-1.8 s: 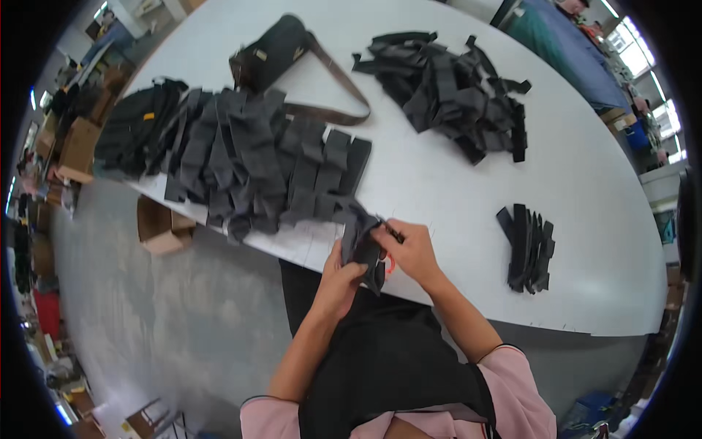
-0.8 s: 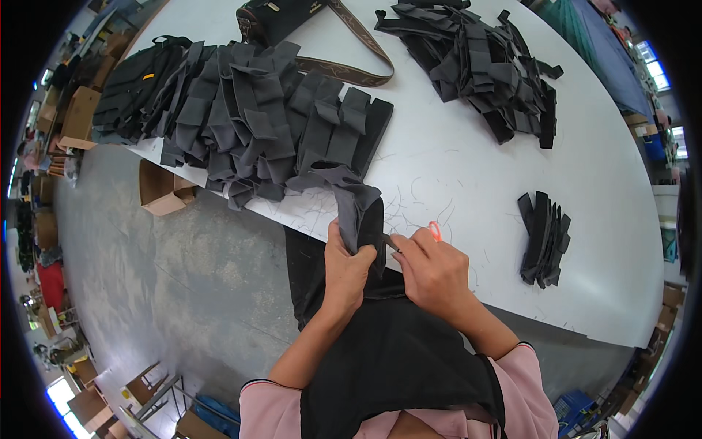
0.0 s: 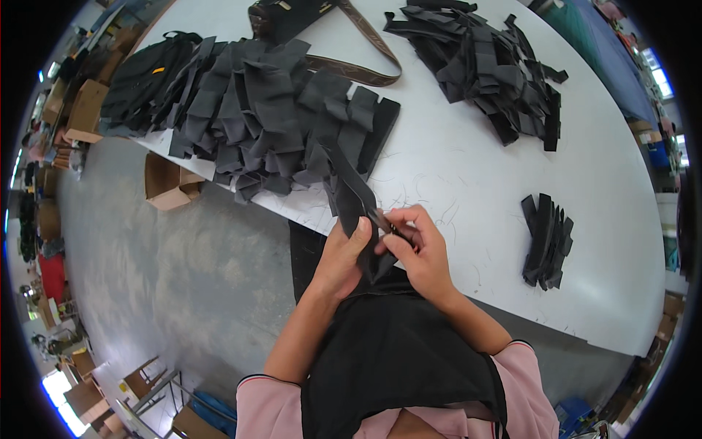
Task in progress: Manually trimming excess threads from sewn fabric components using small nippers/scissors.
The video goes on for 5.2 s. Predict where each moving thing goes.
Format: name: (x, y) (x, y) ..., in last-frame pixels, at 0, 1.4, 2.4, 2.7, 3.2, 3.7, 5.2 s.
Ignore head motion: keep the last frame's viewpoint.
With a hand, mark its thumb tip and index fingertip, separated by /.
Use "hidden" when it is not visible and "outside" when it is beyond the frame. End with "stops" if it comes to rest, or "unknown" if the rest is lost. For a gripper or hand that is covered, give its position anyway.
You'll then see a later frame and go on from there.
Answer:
dark gray sewn fabric strap: (355, 209) (353, 211) (351, 205) (358, 209) (359, 217) (354, 231) (357, 242)
thread snips with orange loop: (395, 230) (390, 280) (402, 260) (409, 247) (405, 257) (371, 270) (396, 236)
left hand: (362, 212)/(375, 204) (324, 203)/(369, 192) (329, 213)/(363, 203) (333, 214)/(367, 208) (341, 217)/(361, 209) (356, 232)/(386, 218) (355, 234)/(362, 225)
right hand: (386, 237)/(390, 221) (388, 279)/(390, 266) (401, 262)/(404, 249) (408, 250)/(411, 237) (405, 257)/(408, 246) (374, 274)/(373, 259) (397, 240)/(399, 223)

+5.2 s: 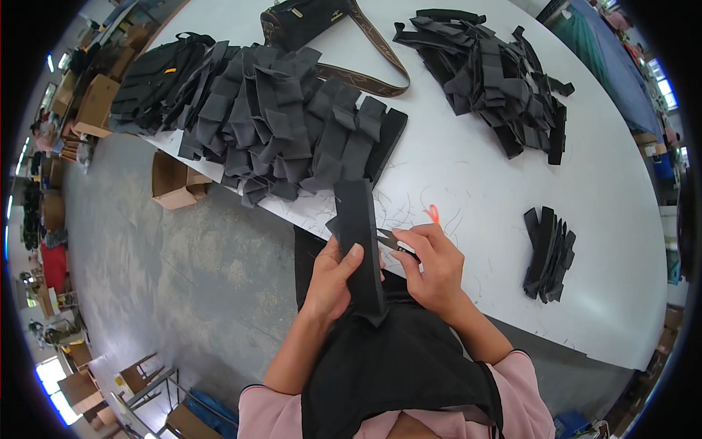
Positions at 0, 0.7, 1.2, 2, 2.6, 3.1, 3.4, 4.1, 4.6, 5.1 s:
dark gray sewn fabric strap: (360, 250) (365, 255) (368, 257) (372, 263) (373, 264) (384, 280) (394, 281) (375, 242) (376, 266) (376, 245)
thread snips with orange loop: (398, 246) (404, 249) (408, 253) (397, 257) (393, 255) (427, 231) (433, 242) (421, 226) (437, 229) (426, 222)
left hand: (358, 242)/(365, 234) (375, 259)/(371, 243) (378, 260)/(373, 244) (383, 269)/(370, 237) (386, 272)/(374, 242) (388, 269)/(393, 248) (397, 257)/(411, 243) (384, 243)/(391, 213) (388, 240)/(395, 218) (388, 258)/(392, 233)
right hand: (399, 250)/(401, 233) (406, 251)/(407, 240) (407, 256)/(411, 242) (405, 259)/(403, 243) (398, 262)/(393, 246) (408, 243)/(407, 238) (416, 240)/(420, 213) (419, 232)/(418, 221) (421, 233)/(429, 205) (404, 233)/(408, 233)

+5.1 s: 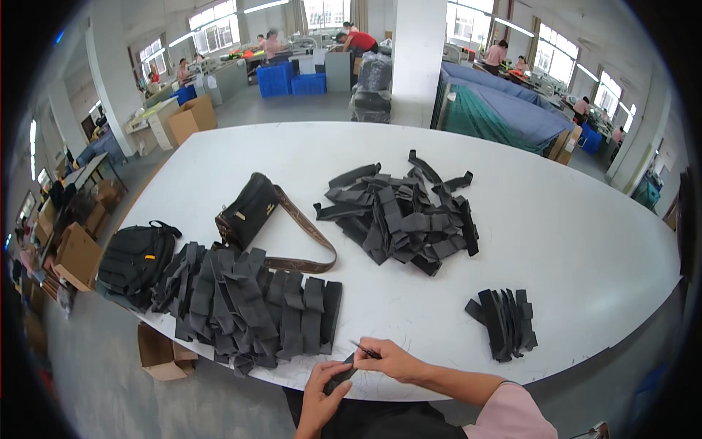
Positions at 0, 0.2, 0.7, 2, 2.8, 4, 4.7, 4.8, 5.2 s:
dark gray sewn fabric strap: (339, 378) (340, 372) (329, 370) (321, 365) (325, 366) (345, 371) (346, 385) (346, 379) (336, 372)
left hand: (351, 384)/(348, 367) (349, 382)/(344, 365) (339, 380)/(335, 362) (337, 375)/(334, 359) (342, 375)/(336, 360) (361, 381)/(337, 356) (354, 380)/(354, 367) (350, 370)/(347, 361) (341, 367)/(337, 362)
right hand: (356, 364)/(359, 363) (362, 352)/(365, 356) (351, 364)/(350, 356) (371, 364)/(365, 351) (368, 368)/(370, 353) (352, 357)/(355, 357) (361, 356)/(361, 351) (351, 358)/(351, 352) (368, 366)/(366, 350)

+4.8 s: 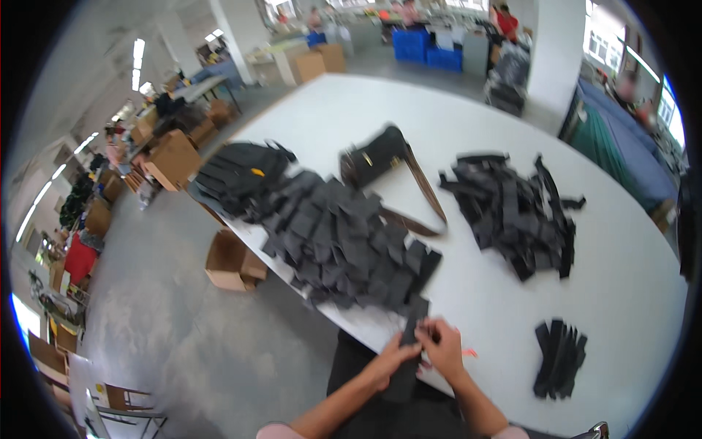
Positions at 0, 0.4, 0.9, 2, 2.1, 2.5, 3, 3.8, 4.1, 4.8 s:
thread snips with orange loop: (431, 334) (443, 340) (432, 337) (425, 340) (426, 342) (427, 343) (441, 352) (434, 356) (422, 355) (427, 355)
left hand: (418, 342)/(417, 332) (412, 335)/(409, 329) (415, 342)/(410, 335) (421, 348)/(415, 343) (421, 349)/(415, 343) (423, 350)/(415, 341) (423, 351)/(420, 343) (406, 338)/(408, 326) stops
right hand: (424, 331)/(428, 325) (436, 345)/(442, 329) (435, 342)/(435, 330) (430, 344)/(429, 332) (430, 346)/(429, 333) (427, 352)/(430, 333) (426, 349)/(432, 342) (434, 361)/(438, 348) (424, 360)/(428, 347) (427, 359)/(432, 349)

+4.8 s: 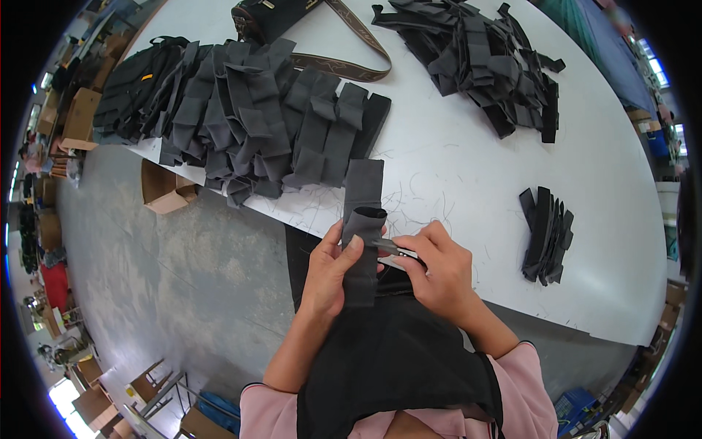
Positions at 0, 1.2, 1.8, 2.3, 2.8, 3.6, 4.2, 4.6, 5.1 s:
dark gray sewn fabric strap: (362, 230) (370, 269) (361, 259) (361, 251) (368, 252) (376, 251) (329, 217) (319, 209) (326, 212)
thread snips with orange loop: (397, 251) (382, 263) (393, 269) (402, 238) (395, 239) (386, 239) (407, 220) (383, 279) (382, 282)
left hand: (362, 235)/(364, 215) (376, 275)/(382, 266) (362, 268)/(367, 243) (363, 264)/(364, 231) (369, 266)/(362, 227) (375, 272)/(361, 230) (325, 217)/(342, 205) (309, 203)/(324, 195) (314, 203)/(332, 199)
right hand: (399, 256)/(403, 242) (395, 270)/(385, 256) (407, 274)/(401, 257) (409, 247)/(407, 229) (408, 247)/(403, 230) (402, 249)/(388, 228) (405, 238)/(404, 220) (389, 285)/(385, 271) (389, 287)/(383, 274)

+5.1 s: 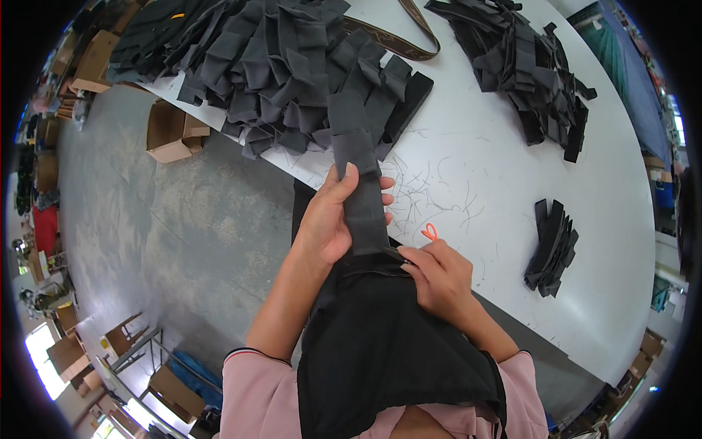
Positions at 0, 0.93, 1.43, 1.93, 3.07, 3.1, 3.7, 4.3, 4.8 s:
dark gray sewn fabric strap: (359, 176) (364, 177) (367, 173) (356, 179) (366, 183) (366, 183) (361, 183) (370, 186) (387, 218)
thread snips with orange loop: (403, 259) (383, 260) (398, 234) (415, 255) (404, 246) (401, 245) (389, 245) (399, 246) (423, 208)
left hand: (349, 163)/(366, 163) (353, 163)/(372, 161) (361, 167)/(376, 159) (348, 164)/(361, 162) (359, 170)/(373, 170) (359, 170)/(373, 170) (350, 172)/(370, 171) (356, 172)/(380, 178) (386, 239)/(375, 196)
right hand: (408, 266)/(406, 250) (390, 268)/(387, 255) (389, 241)/(389, 215) (405, 261)/(414, 242) (407, 251)/(407, 238) (407, 251)/(407, 237) (392, 252)/(398, 240) (397, 248)/(400, 235) (407, 200)/(410, 194)

